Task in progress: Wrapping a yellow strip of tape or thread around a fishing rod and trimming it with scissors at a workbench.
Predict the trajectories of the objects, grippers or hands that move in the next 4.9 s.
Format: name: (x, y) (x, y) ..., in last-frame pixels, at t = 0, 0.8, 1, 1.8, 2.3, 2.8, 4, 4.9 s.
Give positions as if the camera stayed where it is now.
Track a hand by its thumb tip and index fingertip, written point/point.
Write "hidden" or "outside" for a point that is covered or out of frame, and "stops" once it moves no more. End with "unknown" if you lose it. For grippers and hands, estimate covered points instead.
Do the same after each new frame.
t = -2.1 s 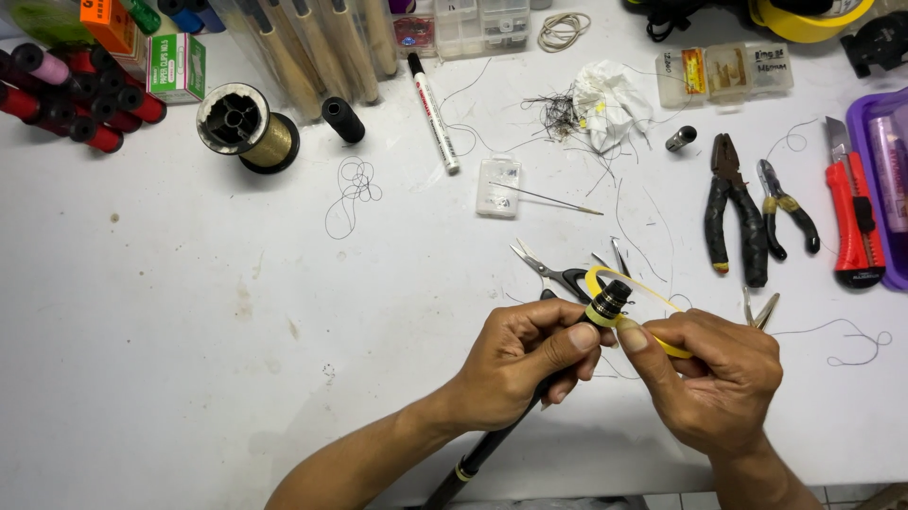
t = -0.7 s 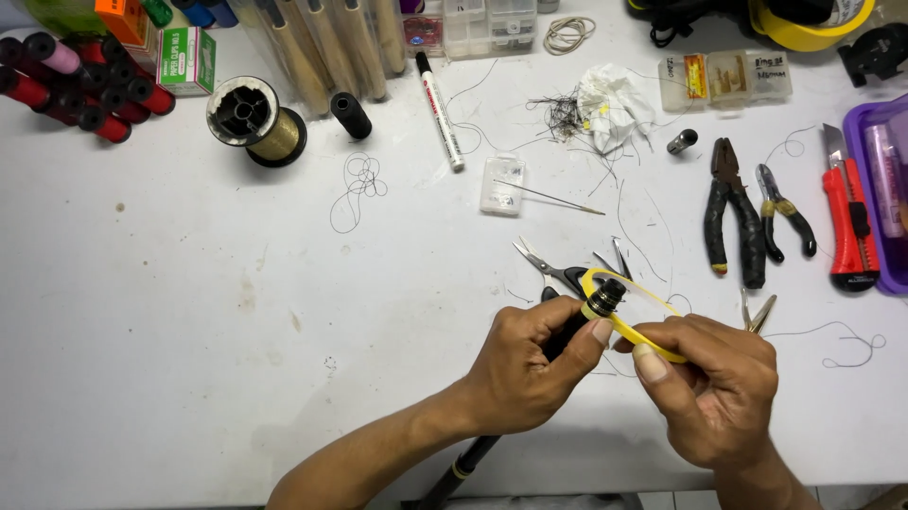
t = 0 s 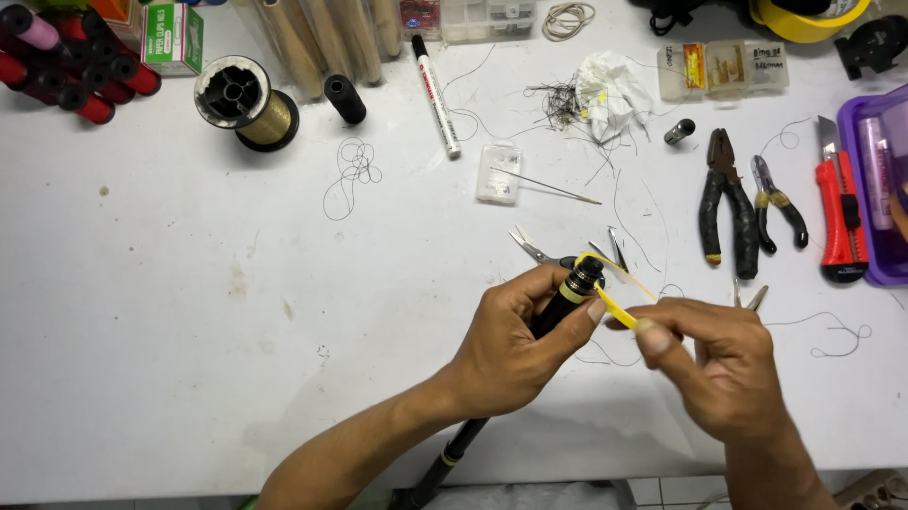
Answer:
black telescopic fishing rod: (470, 431) (463, 445) (465, 452) (473, 436) (475, 420) (473, 404) (476, 420) (490, 420)
thin yellow tape roll: (619, 292) (614, 335) (618, 363) (627, 333) (613, 318) (602, 303) (646, 283) (679, 233)
black-handled scissors: (548, 261) (565, 269) (616, 261) (720, 301) (764, 277) (584, 317) (579, 300) (579, 300)
left hand: (598, 306)/(593, 316) (605, 326)/(590, 341) (614, 338)/(610, 346) (616, 326)/(610, 337) (604, 309)/(600, 324) (591, 295)/(593, 298) (570, 292)/(590, 305) (602, 301)/(610, 317)
right hand: (646, 328)/(623, 335) (605, 307)/(584, 256) (632, 298)/(621, 243) (777, 337)/(706, 275) (798, 328)/(766, 256) (591, 324)/(589, 269) (684, 302)/(645, 315) (634, 281)/(688, 272)

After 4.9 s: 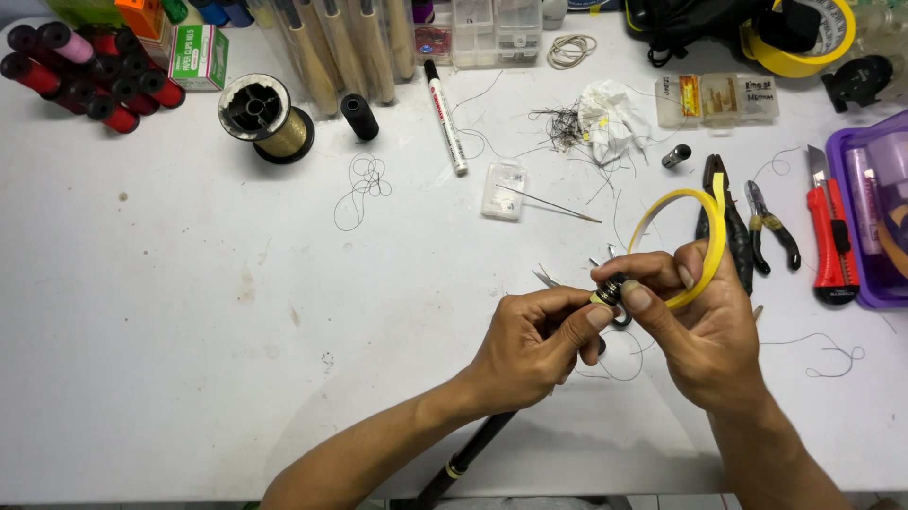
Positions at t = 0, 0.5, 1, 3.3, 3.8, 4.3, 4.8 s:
black telescopic fishing rod: (495, 424) (480, 430) (469, 426) (541, 320) (531, 310) (482, 338) (428, 396)
thin yellow tape roll: (677, 248) (651, 264) (624, 255) (481, 413) (483, 407) (456, 425) (636, 298)
left hand: (604, 310)/(612, 326) (589, 321)/(596, 342) (569, 306)/(581, 325) unknown
right hand: (634, 293)/(686, 285) (620, 299)/(669, 296) (595, 283)/(641, 279) (447, 476)/(479, 429) (438, 453)/(466, 403) (403, 482)/(438, 431) (622, 291)/(649, 301)

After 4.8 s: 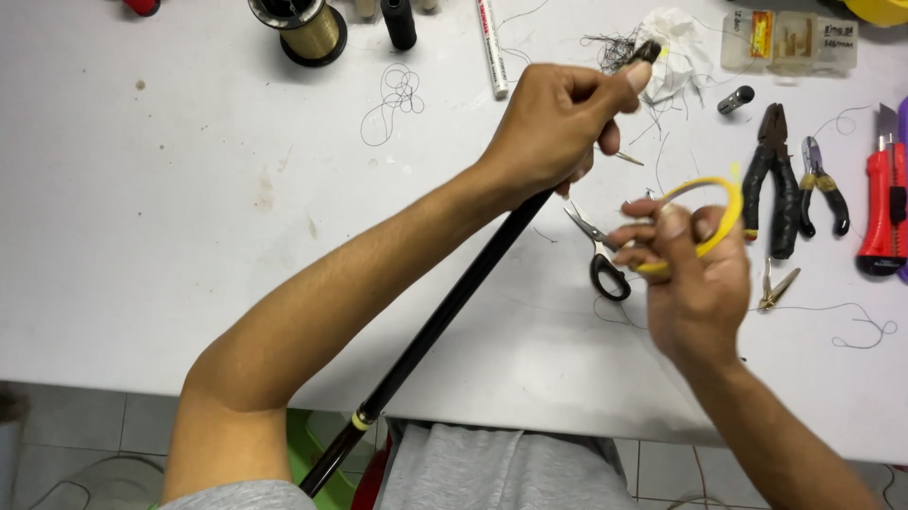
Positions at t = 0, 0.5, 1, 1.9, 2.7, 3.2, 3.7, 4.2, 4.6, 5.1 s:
black telescopic fishing rod: (454, 302) (456, 345) (430, 360) (361, 398) (348, 410) (377, 406) (419, 393) (437, 388) (488, 369) (523, 354)
thin yellow tape roll: (685, 225) (706, 127) (658, 127) (562, 164) (574, 174) (604, 198) (636, 209) (694, 183) (754, 164) (831, 150)
left hand: (647, 66)/(640, 120) (636, 162)/(644, 194) (579, 191)/(593, 224) (474, 260)/(513, 264) (482, 283)/(513, 281) (511, 297)/(536, 293) (547, 301)/(563, 304) (570, 300)/(571, 316) (550, 348)/(552, 343) (726, 257)/(694, 287)
right hand: (672, 216)/(698, 232) (672, 128)/(713, 132) (622, 144)/(676, 148) (521, 207)/(585, 202) (530, 234)/(598, 223) (559, 263)/(632, 244) (591, 268)/(660, 254) (649, 232)/(723, 221) (698, 223)/(784, 211) (817, 189)/(844, 211)

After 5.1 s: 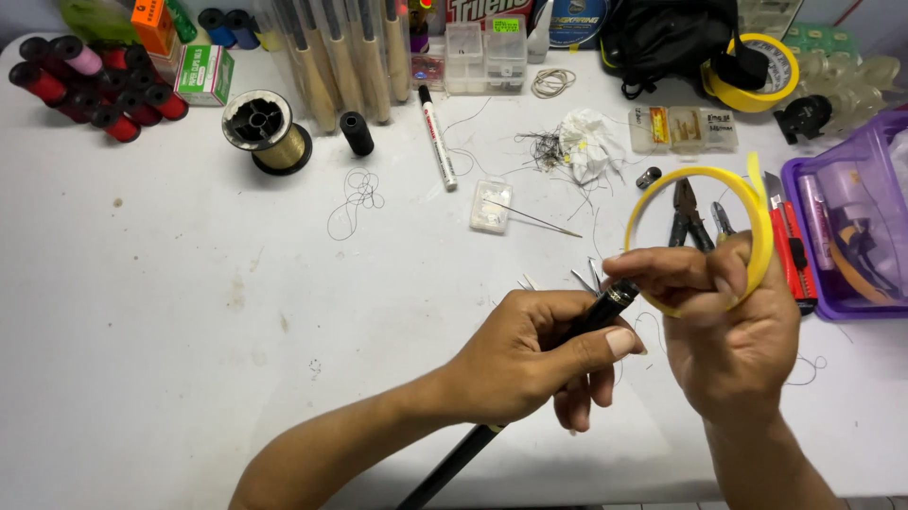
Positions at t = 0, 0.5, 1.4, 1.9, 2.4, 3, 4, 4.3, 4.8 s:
black telescopic fishing rod: (475, 441) (468, 415) (462, 421) (461, 423) (455, 427) (459, 427) (466, 423) (469, 423) (482, 422)
thin yellow tape roll: (698, 241) (658, 312) (624, 310) (625, 310) (643, 322) (634, 312) (662, 307) stops
left hand: (629, 339)/(612, 363) (579, 292)/(604, 321) (586, 280)/(607, 333) (586, 280)/(605, 333) (580, 278)/(607, 326) (585, 280)/(609, 330) (587, 283)/(605, 337) (587, 283)/(602, 343) (616, 320)/(607, 326)
right hand: (695, 271)/(718, 289) (705, 343)/(682, 341) (657, 331)/(641, 333) (659, 332)/(643, 331) (667, 345)/(661, 337) (658, 336)/(650, 334) (656, 317)/(658, 320) (654, 317)/(661, 321) (658, 327)/(664, 347)

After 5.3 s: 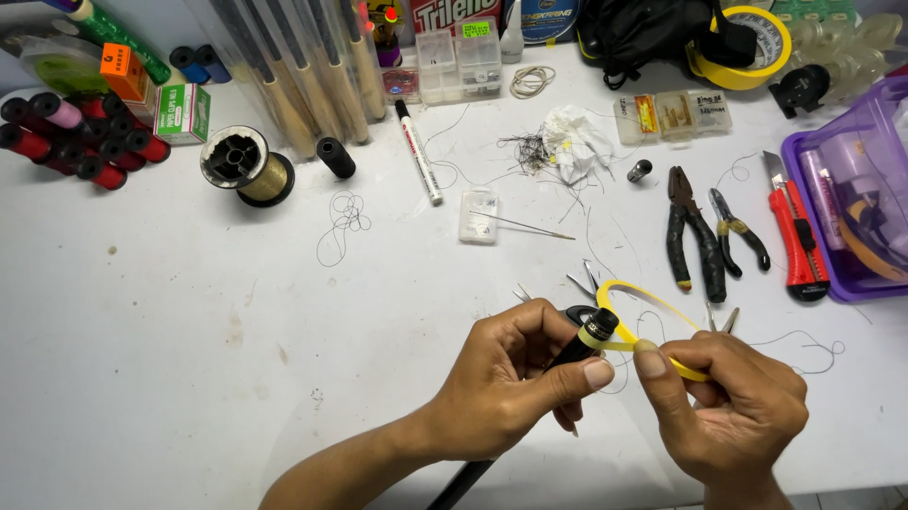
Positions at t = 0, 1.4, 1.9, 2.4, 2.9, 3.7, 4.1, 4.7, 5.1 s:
black telescopic fishing rod: (472, 472) (483, 481) (479, 484) (487, 485) (483, 489) (457, 495) (446, 492) (426, 506) (433, 509)
thin yellow tape roll: (655, 330) (657, 339) (653, 340) (650, 345) (645, 346) (630, 391) (618, 385) (611, 382) (622, 380)
black-handled scissors: (553, 310) (553, 310) (553, 310) (553, 310) (553, 310) (553, 310) (609, 307) (729, 299) (717, 324)
left hand: (604, 372)/(574, 362) (612, 378)/(594, 374) (619, 387)/(593, 356) (612, 381)/(620, 380) (623, 376)/(618, 389) (612, 359)/(607, 365) (592, 360)/(590, 362) (590, 370)/(589, 379) (602, 372)/(599, 376)
right hand: (647, 350)/(659, 365) (648, 357)/(657, 379) (644, 359)/(653, 379) (641, 363)/(649, 382) (652, 377)/(646, 384) (738, 334)/(696, 311) (586, 354)/(568, 321) (778, 356)/(714, 269) (785, 367)/(689, 299)

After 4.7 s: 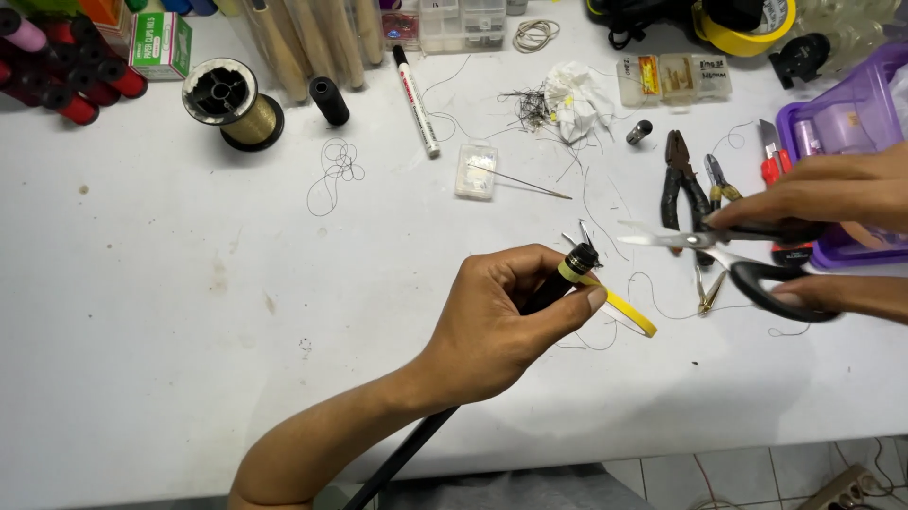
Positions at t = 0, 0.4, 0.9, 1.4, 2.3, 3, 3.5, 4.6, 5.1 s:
black telescopic fishing rod: (430, 424) (435, 428) (436, 423) (432, 420) (431, 449) (446, 417) (449, 437) (459, 456) (461, 457)
thin yellow tape roll: (619, 305) (628, 305) (618, 303) (608, 301) (682, 249) (623, 246) (624, 274) (545, 371) (543, 371)
black-handled scissors: (724, 249) (714, 269) (758, 232) (591, 301) (577, 295) stops
left hand: (598, 293)/(595, 304) (608, 298)/(605, 303) (598, 294)/(597, 304) (592, 295)/(589, 296) (599, 305)/(576, 250) (453, 338)/(479, 323) (440, 466)/(461, 449) (455, 491)/(474, 462) (458, 495)/(477, 466)
right hand: (770, 298)/(714, 215) (779, 304)/(690, 241) (803, 280)/(748, 210) (645, 322)/(594, 260) (642, 294)/(681, 297) (577, 300)/(645, 285) (588, 324)/(660, 312) (517, 422)/(564, 422) (518, 414)/(569, 407)

